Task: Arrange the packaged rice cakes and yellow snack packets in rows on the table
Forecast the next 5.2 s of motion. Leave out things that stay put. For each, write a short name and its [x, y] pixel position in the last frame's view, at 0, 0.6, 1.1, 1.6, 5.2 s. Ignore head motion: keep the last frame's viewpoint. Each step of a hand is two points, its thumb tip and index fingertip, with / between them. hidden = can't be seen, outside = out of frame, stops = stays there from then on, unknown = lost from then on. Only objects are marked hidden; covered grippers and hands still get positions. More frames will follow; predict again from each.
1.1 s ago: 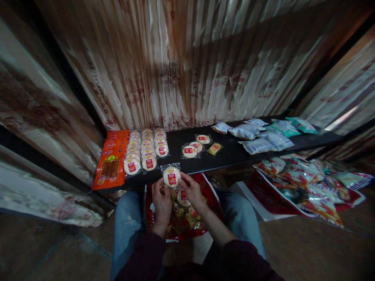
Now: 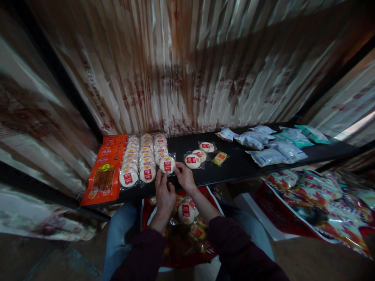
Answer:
left hand: [168, 184]/[168, 173] [169, 185]/[168, 171] [171, 187]/[173, 174] [171, 187]/[172, 173] [180, 234]/[182, 217]
right hand: [175, 167]/[173, 164] [173, 166]/[171, 162] [173, 167]/[171, 160] [172, 168]/[171, 161] [197, 212]/[192, 211]

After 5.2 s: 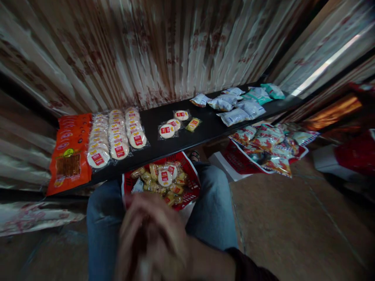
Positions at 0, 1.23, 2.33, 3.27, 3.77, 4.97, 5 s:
round white rice cake packet with red label: [165, 177] [167, 179] [158, 185] [151, 186] [147, 191] [156, 187] [157, 186]
left hand: [152, 195]/[154, 181] [165, 191]/[164, 183] [152, 192]/[147, 183] [157, 190]/[150, 183] [143, 193]/[140, 186] [151, 193]/[154, 186] [152, 193]/[154, 186]
right hand: [170, 174]/[167, 175] [169, 180]/[170, 173] [161, 193]/[163, 185] [161, 193]/[159, 191] [163, 189]/[159, 184] [156, 196]/[155, 187] [156, 195]/[156, 187]

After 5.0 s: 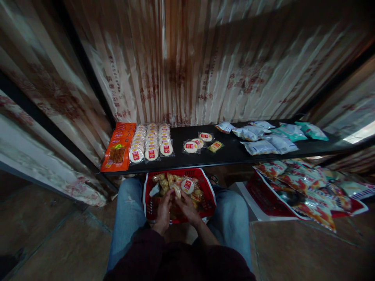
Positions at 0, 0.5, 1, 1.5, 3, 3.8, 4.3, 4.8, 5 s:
round white rice cake packet with red label: [176, 190] [175, 192] [173, 190] [171, 184] [169, 153] stops
left hand: [171, 194]/[173, 191] [173, 197]/[171, 191] [166, 196]/[166, 189] [163, 188]/[164, 184] [164, 163]/[165, 154] [165, 164]/[169, 157] stops

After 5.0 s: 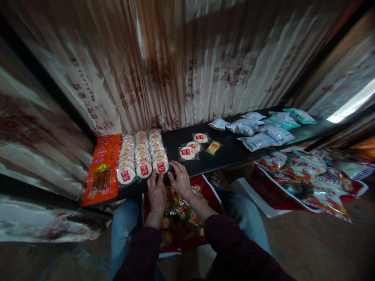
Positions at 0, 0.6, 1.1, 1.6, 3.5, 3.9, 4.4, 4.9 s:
left hand: [160, 182]/[163, 173] [163, 182]/[164, 173] [162, 182]/[165, 173] [163, 185]/[164, 177] [167, 218]/[165, 215] [170, 221]/[165, 216] [169, 220]/[165, 216] [169, 222]/[160, 205]
right hand: [171, 173]/[169, 163] [171, 175]/[169, 165] [171, 176]/[168, 165] [173, 177]/[170, 165] [180, 222]/[177, 213] [180, 224]/[178, 214] [180, 221]/[181, 213] [182, 219]/[181, 216]

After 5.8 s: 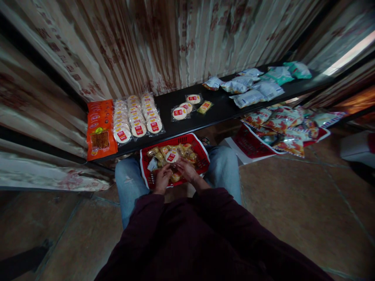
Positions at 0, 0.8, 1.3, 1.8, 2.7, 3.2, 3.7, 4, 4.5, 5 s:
round white rice cake packet with red label: [172, 157] [162, 159] [162, 162] [169, 161] [169, 159] [168, 159] [160, 153] [154, 148] [141, 138] [137, 132]
left hand: [172, 171]/[170, 165] [170, 166]/[165, 160] [160, 164]/[161, 165] [168, 166]/[167, 162] [165, 166]/[162, 162] [164, 164]/[161, 161] [156, 163]/[154, 156] [150, 161]/[147, 153] [139, 149]/[134, 140] [139, 142]/[132, 136]
right hand: [178, 162]/[180, 158] [172, 165]/[168, 165] [173, 163]/[170, 162] [172, 165]/[171, 161] [176, 161]/[176, 156] [174, 160]/[173, 155] [168, 155]/[169, 148] [162, 152]/[162, 146] [152, 144]/[149, 136] [150, 139]/[144, 129]

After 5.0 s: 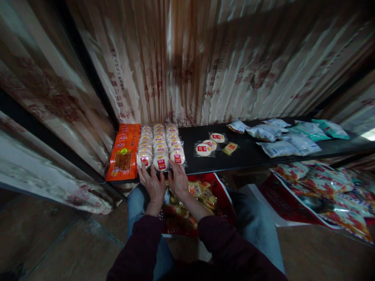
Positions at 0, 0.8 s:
left hand: [160, 173]/[154, 165] [162, 173]/[162, 164]

